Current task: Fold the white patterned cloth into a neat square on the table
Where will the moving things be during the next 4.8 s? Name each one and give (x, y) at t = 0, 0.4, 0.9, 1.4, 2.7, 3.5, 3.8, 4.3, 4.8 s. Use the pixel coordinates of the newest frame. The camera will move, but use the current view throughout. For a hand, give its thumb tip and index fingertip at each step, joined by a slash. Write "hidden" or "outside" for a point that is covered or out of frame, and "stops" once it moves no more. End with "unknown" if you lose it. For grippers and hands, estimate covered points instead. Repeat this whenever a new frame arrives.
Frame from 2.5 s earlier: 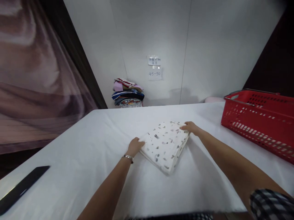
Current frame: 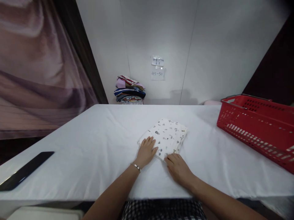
left hand: (157, 148)/(156, 141) (156, 146)/(156, 140) (160, 144)/(159, 137) (159, 144)/(159, 138) (174, 154)/(172, 144) (140, 146)/(139, 141) (142, 145)/(142, 139) (139, 144)/(141, 140) (141, 141)/(143, 135)
right hand: (168, 163)/(165, 162) (159, 167)/(158, 150) (162, 134)/(161, 130) (166, 126)/(168, 121) (175, 129)/(175, 125) (168, 140)/(167, 134) stops

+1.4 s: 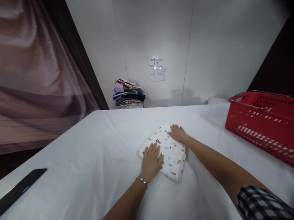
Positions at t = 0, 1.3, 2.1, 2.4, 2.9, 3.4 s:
white patterned cloth: (164, 150) (165, 148) (170, 150) (171, 149) (168, 149) (167, 149)
left hand: (161, 155)/(160, 147) (179, 167)/(175, 155) (140, 158)/(139, 151) (142, 156)/(142, 149) (138, 155)/(141, 150) (140, 152)/(143, 145)
right hand: (168, 132)/(170, 126) (178, 135)/(179, 129) (171, 149)/(170, 141) stops

